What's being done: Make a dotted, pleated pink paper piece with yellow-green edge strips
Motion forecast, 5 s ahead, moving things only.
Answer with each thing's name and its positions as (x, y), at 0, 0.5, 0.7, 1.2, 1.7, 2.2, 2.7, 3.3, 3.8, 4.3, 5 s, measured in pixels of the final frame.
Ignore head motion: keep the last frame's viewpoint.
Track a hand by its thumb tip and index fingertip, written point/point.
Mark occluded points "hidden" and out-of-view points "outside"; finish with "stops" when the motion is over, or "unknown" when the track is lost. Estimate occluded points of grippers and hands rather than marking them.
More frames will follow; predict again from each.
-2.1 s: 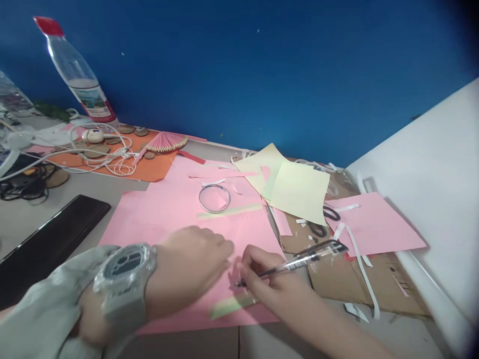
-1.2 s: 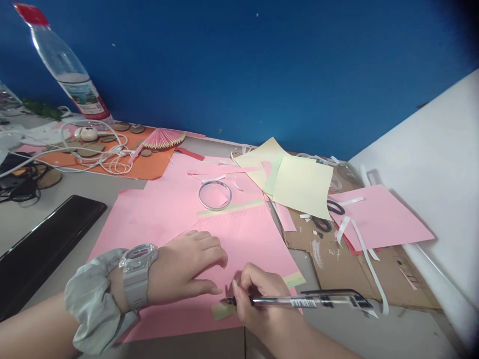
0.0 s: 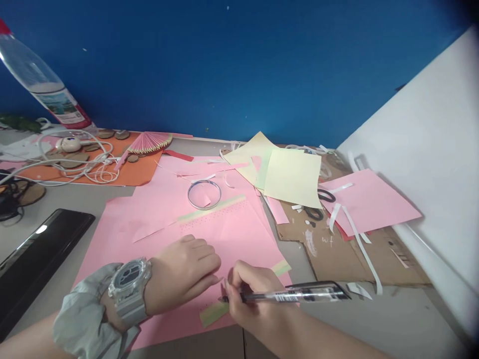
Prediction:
black and clear pen: (288, 296) (289, 293) (289, 292) (287, 292) (292, 290) (297, 287) (301, 286) (300, 282) (298, 288) (293, 274) (295, 271)
dotted pink paper with yellow-green edge strips: (228, 253) (223, 254) (222, 254) (216, 255) (212, 256) (206, 258) (201, 260) (199, 261) (197, 262) (194, 263) (193, 263)
left hand: (217, 274)/(209, 276) (218, 272)/(205, 276) (217, 271)/(208, 276) (217, 275)/(206, 277) (217, 276)/(205, 279) (217, 275)/(203, 277) (216, 272)/(199, 276) (214, 271)/(197, 275) (214, 270)/(196, 275) (212, 269)/(193, 275) (214, 266)/(218, 266)

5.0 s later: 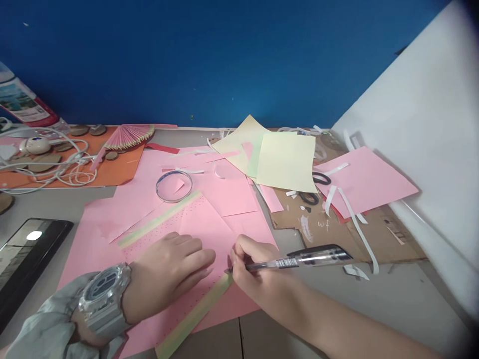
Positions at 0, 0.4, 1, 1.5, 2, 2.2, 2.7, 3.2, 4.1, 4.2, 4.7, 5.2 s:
black and clear pen: (289, 262) (292, 253) (293, 248) (296, 242) (300, 237) (296, 237) (300, 237) (329, 236) (293, 283) (280, 295) (276, 295) (282, 296)
dotted pink paper with yellow-green edge strips: (183, 263) (176, 267) (172, 269) (173, 270) (173, 270) (172, 269) (173, 269) (179, 265) (209, 246) stops
left hand: (205, 264)/(211, 262) (206, 263)/(214, 260) (204, 264)/(214, 263) (204, 266)/(218, 261) (203, 266)/(221, 257) (201, 265)/(220, 257) (204, 265)/(221, 256) (205, 264)/(221, 254) (217, 266)/(219, 225) (215, 262)/(220, 225) (211, 258)/(218, 226) (211, 261)/(218, 227)
right hand: (236, 257)/(249, 268) (236, 251)/(250, 263) (238, 249)/(251, 260) (242, 244)/(254, 256) (247, 240)/(259, 251) (245, 241)/(256, 250) (248, 239)/(258, 249) (269, 218)/(272, 241) (219, 282)/(232, 292) (211, 299)/(226, 302) (212, 303)/(224, 307) (216, 295)/(231, 303)

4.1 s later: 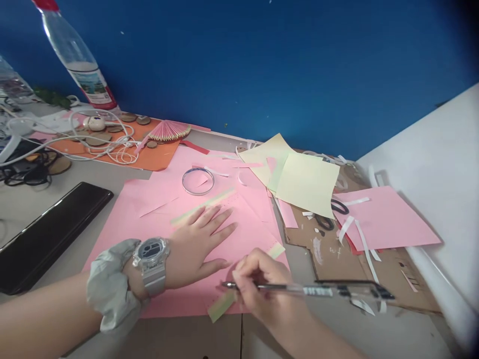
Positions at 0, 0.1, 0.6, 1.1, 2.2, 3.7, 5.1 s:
black and clear pen: (307, 290) (291, 300) (287, 300) (291, 302) (298, 297) (312, 278) (307, 275)
dotted pink paper with yellow-green edge strips: (225, 242) (224, 242) (224, 242) (223, 244) (222, 243) (217, 245) (213, 247)
left hand: (230, 261)/(237, 226) (229, 257)/(238, 226) (225, 254)/(236, 226) (225, 256)/(236, 227) (223, 255)/(235, 227) (220, 253)/(232, 224) (217, 250)/(233, 230)
right hand: (235, 274)/(246, 286) (223, 288)/(238, 294) (222, 293)/(235, 298) (226, 287)/(241, 297) (234, 280)/(249, 289) (244, 264)/(258, 280) (248, 257)/(261, 273)

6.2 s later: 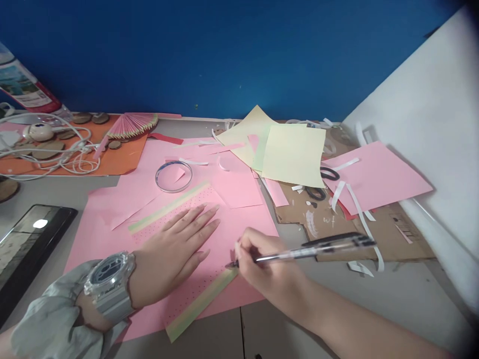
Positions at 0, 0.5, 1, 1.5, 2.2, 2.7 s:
black and clear pen: (301, 253) (300, 253) (299, 245) (302, 234) (301, 231) (303, 222)
dotted pink paper with yellow-green edge strips: (192, 247) (191, 247) (188, 247) (183, 251) (182, 252) (178, 257)
left hand: (204, 248)/(220, 221) (202, 248)/(218, 223) (198, 251)/(217, 222) (201, 245)/(223, 226) (195, 248)/(220, 225) (194, 252)/(215, 225)
right hand: (236, 248)/(251, 262) (238, 248)/(251, 260) (241, 244)/(255, 255) (242, 239)/(257, 249) (245, 235)/(257, 244) (247, 230)/(258, 238)

